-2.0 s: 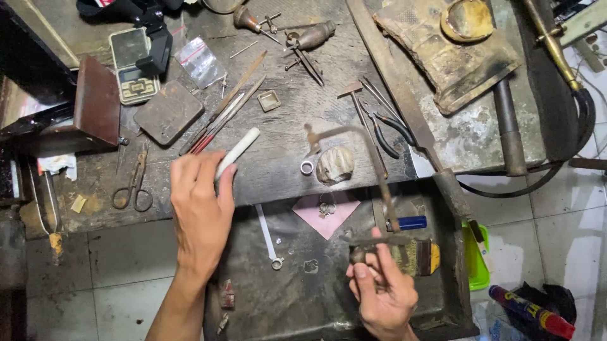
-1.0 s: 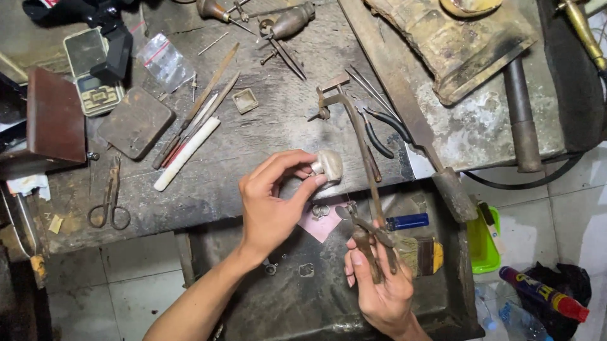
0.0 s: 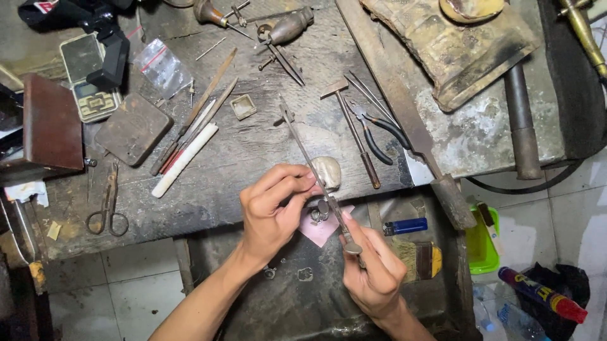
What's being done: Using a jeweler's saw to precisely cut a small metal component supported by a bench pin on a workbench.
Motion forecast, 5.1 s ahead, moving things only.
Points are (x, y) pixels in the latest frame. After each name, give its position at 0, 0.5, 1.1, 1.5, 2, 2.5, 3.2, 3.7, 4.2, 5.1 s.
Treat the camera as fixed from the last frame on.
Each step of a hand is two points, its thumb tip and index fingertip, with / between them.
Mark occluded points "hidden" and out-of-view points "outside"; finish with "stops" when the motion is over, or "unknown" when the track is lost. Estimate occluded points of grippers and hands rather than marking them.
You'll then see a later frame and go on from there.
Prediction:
jeweler's saw: (321, 184) (325, 190) (337, 207) (341, 207) (341, 192) (337, 180) (340, 186) (336, 181) (348, 204) (341, 195)
right hand: (341, 237)/(346, 216) (343, 243)/(352, 224) (351, 258)/(359, 244) (357, 267)/(362, 257) (349, 252)/(352, 246) (346, 243)/(349, 237) (347, 249)/(348, 238) (347, 245)/(347, 238) (362, 268)/(363, 251) (354, 256)/(361, 244)

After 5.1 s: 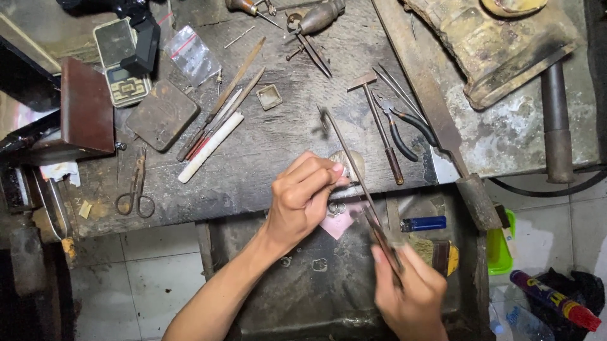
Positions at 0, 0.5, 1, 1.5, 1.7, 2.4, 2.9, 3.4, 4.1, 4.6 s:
jeweler's saw: (363, 189) (359, 177) (370, 197) (346, 183) (335, 181) (338, 177) (353, 187) (359, 189) (354, 175) (369, 200)
right hand: (374, 251)/(382, 239) (369, 243)/(371, 233) (386, 263)/(386, 244) (384, 237)/(382, 214) (375, 233)/(377, 216) (380, 235)/(366, 214) (375, 250)/(374, 238) (378, 255)/(380, 248) (370, 242)/(368, 236) (389, 261)/(387, 248)

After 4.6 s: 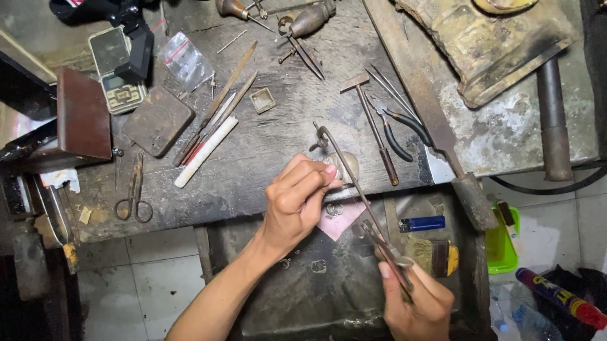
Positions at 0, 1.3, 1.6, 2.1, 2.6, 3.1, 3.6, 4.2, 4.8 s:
jeweler's saw: (364, 202) (353, 181) (360, 193) (353, 180) (396, 196) (408, 196) (424, 196) (425, 198) (367, 213)
white wax candle: (206, 152) (206, 152) (206, 152) (206, 152) (206, 152) (206, 152) (206, 152) (205, 148) (319, 251)
silver ring: (337, 175) (337, 175) (338, 175) (338, 175) (336, 176) (329, 182) (299, 184) stops
left hand: (334, 176)/(331, 187) (336, 176)/(330, 189) (333, 175)/(330, 190) (335, 176)/(329, 191) (333, 178)/(331, 184) (326, 188)/(324, 179) (287, 202)/(296, 188) (191, 164)/(188, 156) (300, 268)/(316, 251)
right hand: (385, 263)/(383, 250) (369, 243)/(367, 231) (376, 253)/(380, 240) (370, 244)/(369, 238) (391, 252)/(394, 251) (400, 252)/(402, 249) (400, 252)/(410, 241) (390, 255)/(403, 243) (363, 269)/(373, 255)

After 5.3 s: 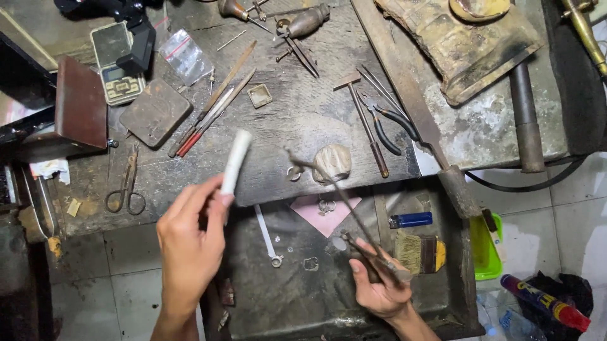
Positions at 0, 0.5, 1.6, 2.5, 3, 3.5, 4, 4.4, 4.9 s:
jeweler's saw: (350, 210) (381, 196) (348, 180) (341, 175) (344, 173) (357, 192) (356, 193) (356, 187) (344, 167)
white wax candle: (230, 174) (204, 167) stops
silver ring: (294, 173) (302, 171) (326, 166) stops
left hand: (221, 197)/(224, 179) (297, 180)/(302, 164) (325, 169)/(323, 168) (324, 166)/(327, 164) (327, 165)/(328, 168) (327, 164)/(327, 167) (328, 164)/(324, 172) stops
right hand: (352, 262)/(359, 249) (363, 254)/(375, 242) (362, 240)/(366, 229) (360, 234)/(365, 228) (362, 232)/(366, 225) (377, 246)/(376, 236) (377, 248)/(383, 239) (375, 242)/(375, 237) (362, 225)/(360, 217)

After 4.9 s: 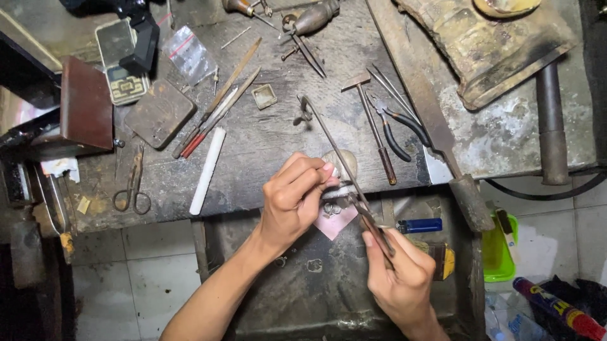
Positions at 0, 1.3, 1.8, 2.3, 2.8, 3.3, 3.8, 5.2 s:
jeweler's saw: (350, 174) (361, 199) (355, 185) (356, 191) (362, 198) (362, 194) (356, 189) (356, 208)
left hand: (332, 173)/(327, 183) (331, 172)/(330, 180) (335, 174)/(331, 183) (332, 174)/(328, 187) (331, 172)/(328, 185) (331, 172)/(328, 182) (331, 174)/(333, 171) (329, 172)/(328, 180)
right hand: (367, 236)/(365, 226) (385, 262)/(390, 268) (369, 244)/(371, 234) (370, 252)/(374, 240) (382, 262)/(385, 256) (383, 258)/(385, 253) (374, 251)/(378, 245) (377, 256)/(380, 240)

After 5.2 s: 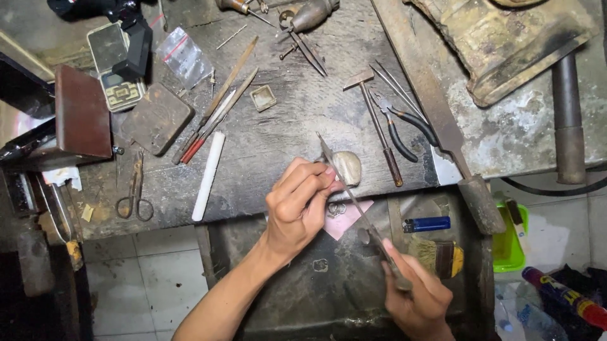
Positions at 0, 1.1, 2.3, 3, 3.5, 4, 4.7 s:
jeweler's saw: (361, 211) (364, 199) (416, 191) (356, 211) (336, 219) (390, 199) (409, 186)
white wax candle: (209, 176) (209, 176) (209, 176) (323, 271) (257, 225) (211, 195) (211, 195)
silver ring: (336, 177) (337, 177) (294, 180) (294, 180) (294, 180) (293, 177) (341, 178)
left hand: (333, 177)/(332, 186) (334, 178)/(332, 187) (242, 179)/(230, 160) (315, 261)/(330, 244) (249, 223)/(260, 198) (304, 191)/(306, 170) (341, 184)/(339, 173)
right hand: (384, 260)/(387, 244) (377, 259)/(385, 244) (396, 254)/(410, 245) (368, 263)/(380, 252) (367, 268)/(377, 249) (383, 256)/(397, 248) (391, 262)/(414, 239)

